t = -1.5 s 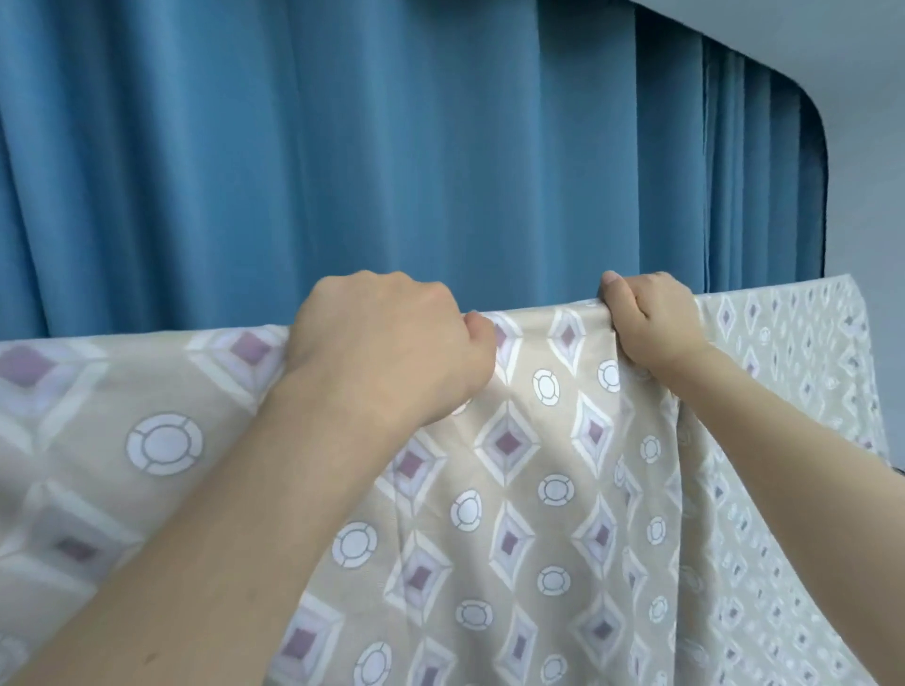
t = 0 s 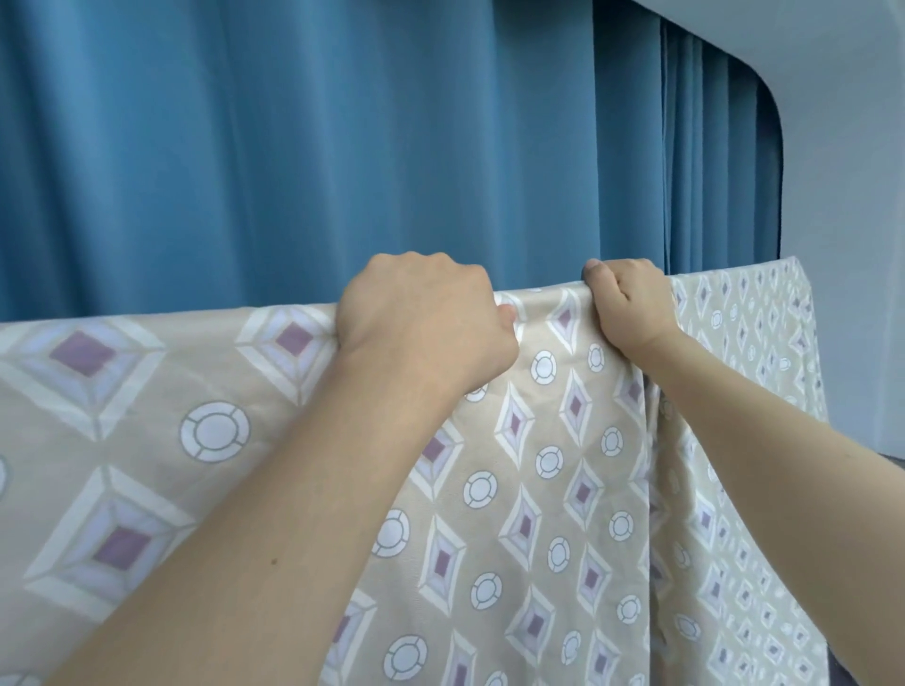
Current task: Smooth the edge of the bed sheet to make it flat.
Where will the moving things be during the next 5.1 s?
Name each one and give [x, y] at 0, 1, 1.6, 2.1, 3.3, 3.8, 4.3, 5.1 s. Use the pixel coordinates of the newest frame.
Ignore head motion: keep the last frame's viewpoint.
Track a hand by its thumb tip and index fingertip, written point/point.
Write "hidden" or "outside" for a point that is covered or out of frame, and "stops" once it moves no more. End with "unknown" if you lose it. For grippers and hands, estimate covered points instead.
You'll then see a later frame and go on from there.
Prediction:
beige diamond-patterned bed sheet: [481, 509] [625, 409] [648, 390] [700, 361] [718, 354] [728, 356] [728, 353] [765, 331]
left hand: [501, 285]/[454, 315] [630, 271]/[606, 287] [663, 271]/[649, 277] [711, 223]/[710, 230] [714, 250]/[718, 261] [758, 258]/[733, 270] [751, 271]/[738, 274] [797, 258]/[776, 267]
right hand: [594, 260]/[614, 298] [663, 247]/[694, 278] [686, 263]/[680, 279] [708, 255]/[713, 262] [735, 236]/[733, 247] [768, 241]/[765, 256] [777, 240]/[771, 248] [786, 244]/[788, 258]

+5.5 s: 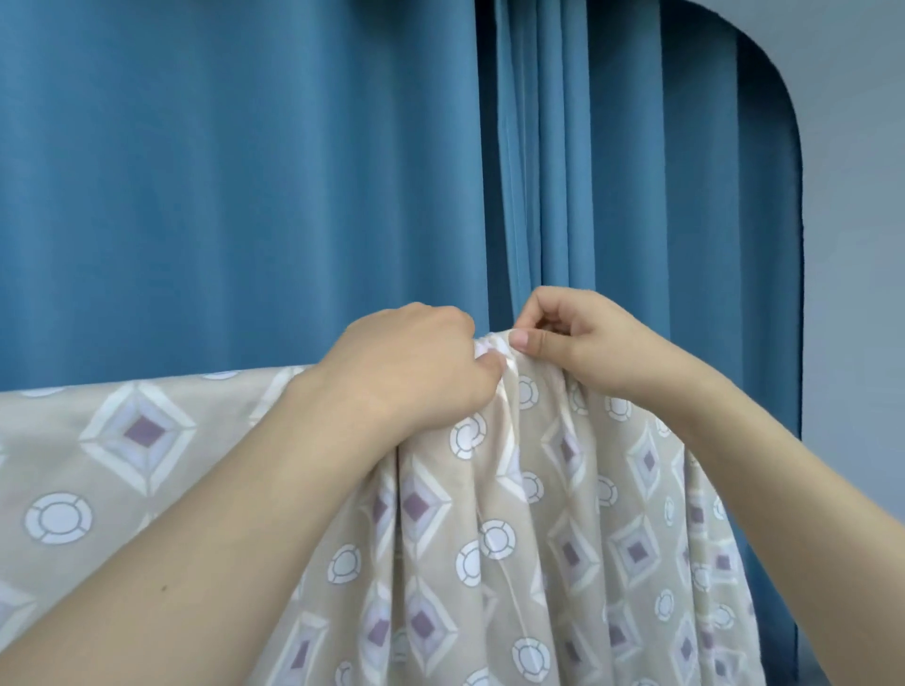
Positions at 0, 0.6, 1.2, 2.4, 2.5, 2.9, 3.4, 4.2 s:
beige diamond-patterned bed sheet: [403, 530] [414, 535] [383, 558] [508, 532] [505, 533] [509, 533] [497, 545] [490, 549]
left hand: [499, 345]/[451, 365] [476, 332]/[452, 353] [444, 342]/[419, 374] [598, 344]/[581, 339] [589, 348]/[572, 354] [617, 345]/[586, 355] [576, 355]/[576, 352] [681, 660]/[667, 657]
right hand: [505, 330]/[522, 342] [541, 319]/[541, 341] [522, 329]/[518, 347] [792, 364]/[802, 395] [748, 387]/[742, 413] [697, 507]/[664, 504] [686, 573]/[655, 561] outside

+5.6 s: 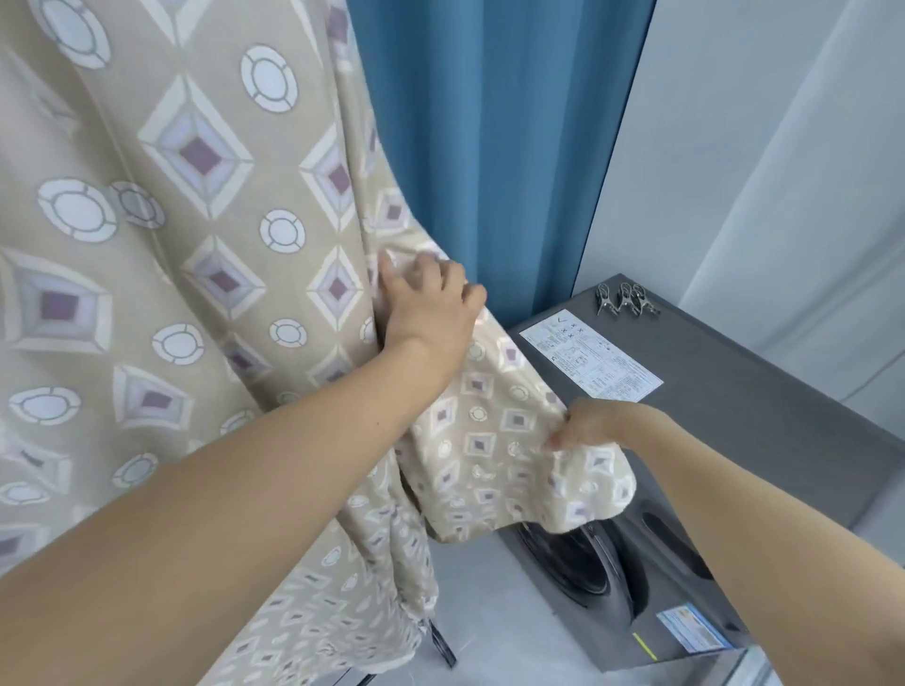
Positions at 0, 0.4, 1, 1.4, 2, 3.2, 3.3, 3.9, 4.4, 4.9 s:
beige diamond-patterned bed sheet: [219, 304] [227, 311] [195, 326] [137, 264] outside outside outside outside outside outside
left hand: [440, 324]/[459, 279] [437, 364]/[449, 305] [466, 430]/[475, 436] [429, 353]/[434, 334] unknown
right hand: [546, 449]/[563, 437] [561, 416]/[571, 424] [511, 347]/[510, 354] [465, 280]/[447, 283] outside unknown

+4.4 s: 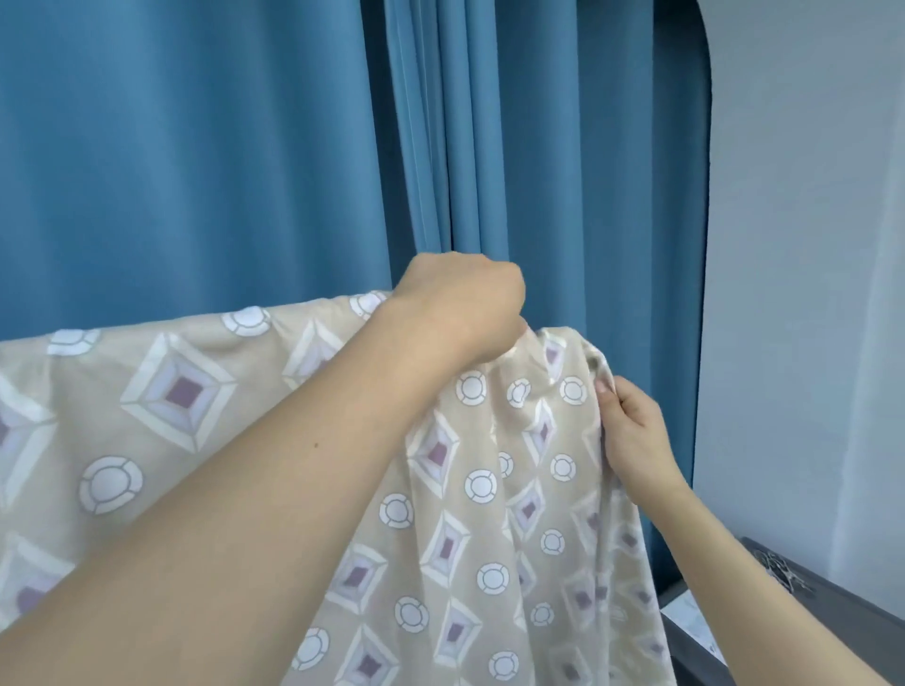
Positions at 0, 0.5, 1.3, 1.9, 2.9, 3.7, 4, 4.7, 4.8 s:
beige diamond-patterned bed sheet: [403, 509] [398, 496] [408, 503] [409, 501] [374, 518] [294, 566] [262, 582] [209, 599] [143, 611]
left hand: [508, 303]/[499, 313] [477, 264]/[452, 286] [521, 299]/[503, 300] [471, 273]/[472, 285] [461, 298]/[440, 291] [403, 281]/[372, 296] [345, 283]/[301, 311] [254, 287]/[203, 332] [167, 282]/[83, 360]
right hand: [594, 378]/[597, 420] [516, 337]/[532, 358] [575, 358]/[569, 341] [527, 322]/[552, 352] [545, 371]/[527, 357] [506, 288]/[517, 342] [495, 288]/[512, 350] [458, 246]/[477, 315] [448, 244]/[470, 315]

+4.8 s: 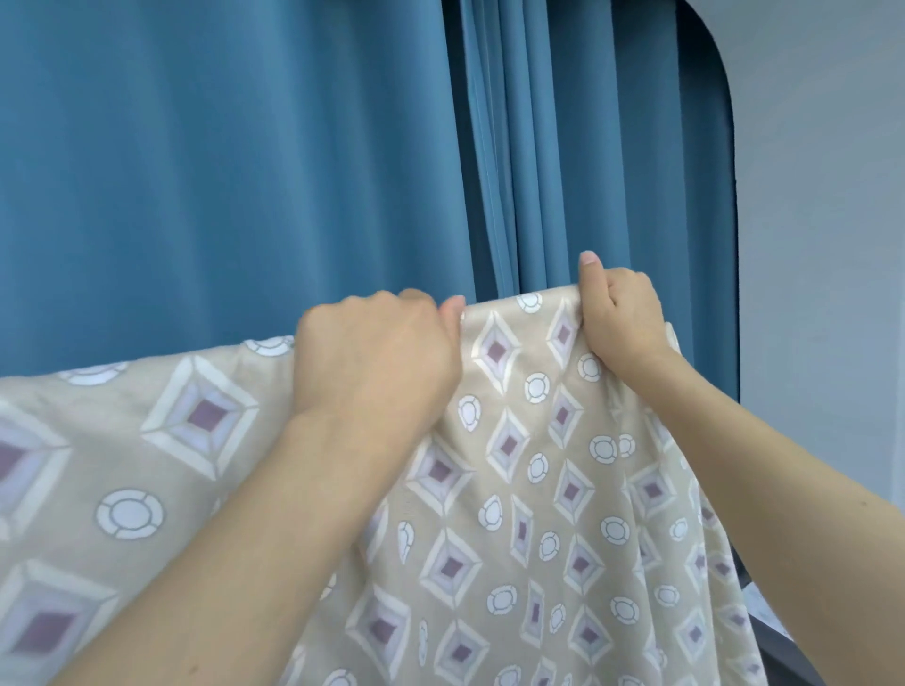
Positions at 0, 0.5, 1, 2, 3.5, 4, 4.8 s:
beige diamond-patterned bed sheet: [410, 523] [377, 554] [65, 640] outside outside outside hidden
left hand: [453, 281]/[406, 333] [400, 295]/[368, 342] [289, 328]/[275, 354] outside outside outside unknown
right hand: [586, 254]/[610, 307] [473, 268]/[509, 326] [319, 290]/[379, 353] [164, 294]/[236, 373] outside/[112, 398] outside outside

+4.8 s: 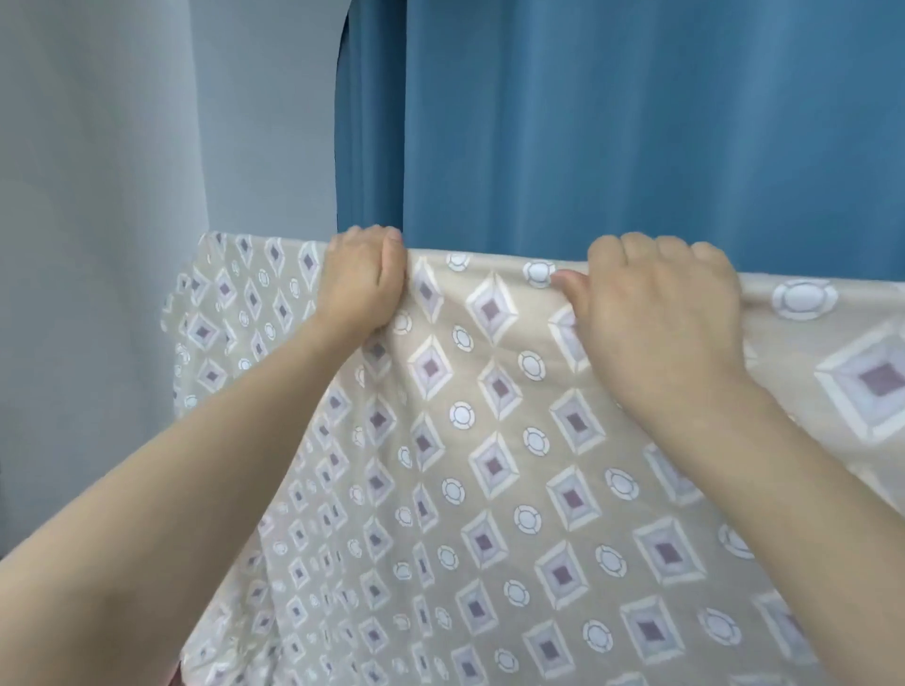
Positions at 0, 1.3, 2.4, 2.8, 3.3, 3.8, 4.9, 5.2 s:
beige diamond-patterned bed sheet: [509, 481] [379, 417] [462, 560] [417, 541] [311, 432] [296, 370] [281, 377] [288, 369]
left hand: [388, 226]/[384, 267] [315, 312]/[306, 340] [336, 531]/[337, 547] [246, 508]/[237, 496] [170, 356]/[144, 344] [202, 310]/[196, 326] [191, 276]/[195, 279] [194, 309]/[202, 315]
right hand: [573, 270]/[617, 289] [367, 277]/[361, 235] [391, 500]/[376, 450] [332, 477]/[318, 427] [241, 354]/[237, 313] [244, 263]/[239, 223] [230, 250]/[231, 227] [239, 251]/[240, 232]

